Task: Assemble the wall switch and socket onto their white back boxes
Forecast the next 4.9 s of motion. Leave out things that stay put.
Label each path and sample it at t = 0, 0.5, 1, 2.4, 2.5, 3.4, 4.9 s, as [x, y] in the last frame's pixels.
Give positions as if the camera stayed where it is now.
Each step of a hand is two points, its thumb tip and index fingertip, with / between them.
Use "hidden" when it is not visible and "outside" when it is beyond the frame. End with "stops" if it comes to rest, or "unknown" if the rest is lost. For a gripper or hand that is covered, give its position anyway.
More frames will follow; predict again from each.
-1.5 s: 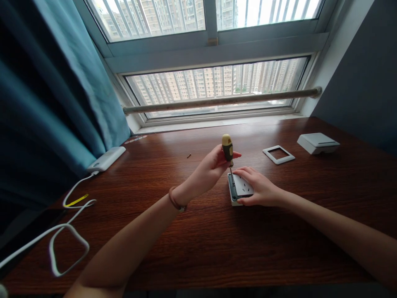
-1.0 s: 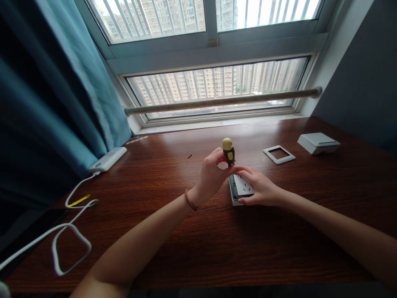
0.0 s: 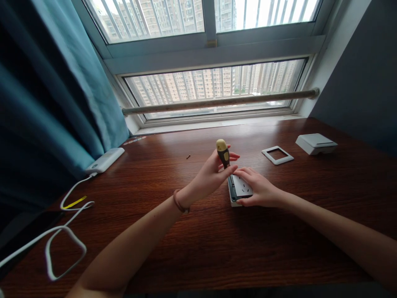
left hand: [239, 167]/[236, 151] [235, 170]/[232, 143] [237, 169]/[235, 147] [240, 170]/[232, 157] [241, 171]/[233, 164] [238, 168]/[240, 157] [237, 168]/[227, 155]

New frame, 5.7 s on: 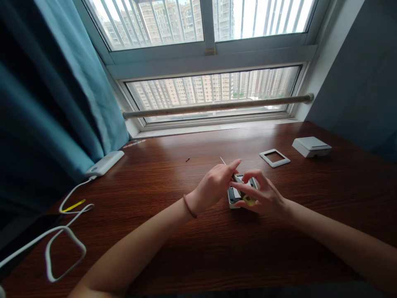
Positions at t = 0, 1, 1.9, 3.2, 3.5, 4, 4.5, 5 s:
yellow and black screwdriver: [239, 183] [255, 166] [279, 156] [259, 144] [261, 145] [257, 151] [255, 154] [255, 154]
small dark screw: [187, 160] [186, 158] [248, 165] [255, 170] [253, 174] [255, 181] hidden hidden
left hand: [234, 179]/[242, 163] [188, 154]/[187, 151] [246, 168]/[245, 168] [253, 173]/[251, 172] [251, 177]/[250, 175] [255, 182]/[253, 182] [254, 185]/[254, 184] [255, 185]/[253, 174]
right hand: [241, 197]/[234, 182] [252, 169]/[249, 164] [290, 147]/[290, 150] [257, 146]/[253, 117] [258, 147]/[257, 122] [250, 154]/[255, 133] [249, 158]/[253, 140] [250, 159]/[250, 140]

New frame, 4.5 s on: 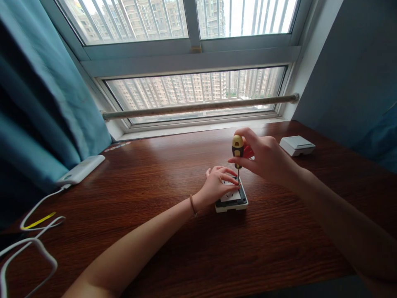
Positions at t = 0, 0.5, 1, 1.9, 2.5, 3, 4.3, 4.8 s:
yellow and black screwdriver: [238, 157] [238, 157] [241, 159] [240, 159] [242, 163] [244, 161] [247, 160] [244, 168]
left hand: [241, 188]/[240, 187] [241, 188]/[240, 177] [232, 211]/[228, 177] stops
right hand: [232, 161]/[235, 142] [233, 162]/[232, 143] [234, 162]/[235, 145] [232, 161]/[234, 145] [245, 152]/[232, 144] [236, 152]/[238, 140] [243, 147]/[249, 144] [232, 148]/[241, 153]

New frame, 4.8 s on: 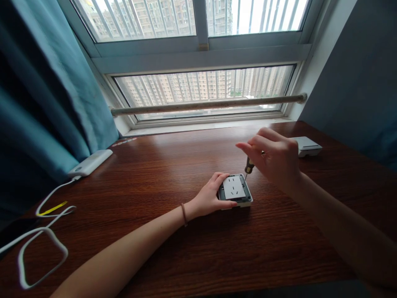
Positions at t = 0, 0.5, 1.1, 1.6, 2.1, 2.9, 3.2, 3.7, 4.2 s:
right hand: [238, 146]/[246, 152] [249, 153]/[255, 154] [252, 151]/[236, 139] [232, 156]/[235, 146] [239, 148]/[241, 138] [235, 154]/[241, 146] [247, 148]/[238, 147] [241, 148]/[241, 151] [242, 143]/[247, 139]

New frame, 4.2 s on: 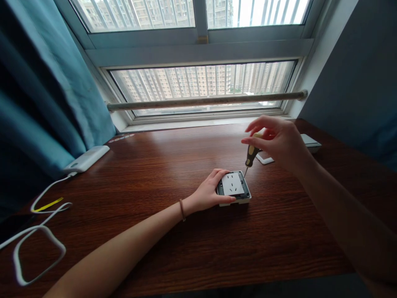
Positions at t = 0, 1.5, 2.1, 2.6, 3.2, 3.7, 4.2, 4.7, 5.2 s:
yellow and black screwdriver: [251, 156] [247, 158] [250, 159] [247, 158] [247, 155] [249, 153] [241, 158] [253, 153] [249, 153]
right hand: [242, 139]/[247, 135] [241, 145]/[238, 138] [243, 136]/[239, 146] [249, 167]/[242, 157] [237, 155]/[239, 147] [244, 156]/[245, 151] [226, 157]/[224, 142] [255, 162]/[249, 154] [242, 161]/[250, 154]

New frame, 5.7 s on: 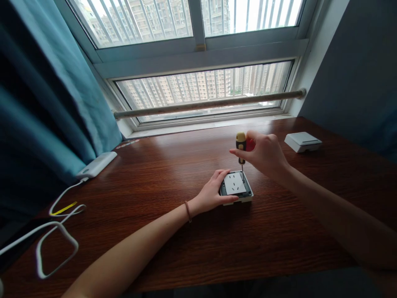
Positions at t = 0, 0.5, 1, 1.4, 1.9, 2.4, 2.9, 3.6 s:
yellow and black screwdriver: [241, 152] [228, 166] [200, 156] [206, 160] [208, 167] [232, 194] [251, 159] [255, 163]
left hand: [237, 200]/[234, 170] [223, 189]/[224, 167] [209, 167]/[212, 160] [213, 171]/[215, 162] [221, 176]/[213, 169] [220, 188]/[230, 182] [232, 207]/[233, 177] [230, 204]/[235, 177]
right hand: [232, 150]/[245, 148] [219, 171]/[230, 165] [237, 174]/[233, 157] [242, 184]/[235, 163] [242, 193]/[233, 172] [242, 179]/[233, 178] [252, 163]/[250, 158] [255, 166]/[254, 162]

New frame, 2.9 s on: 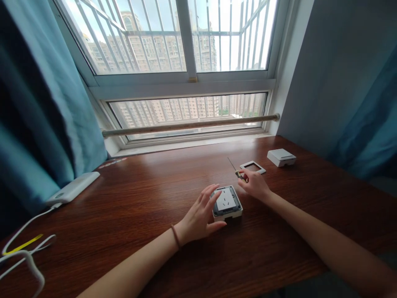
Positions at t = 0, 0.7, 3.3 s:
yellow and black screwdriver: [239, 175] [244, 178] [245, 182]

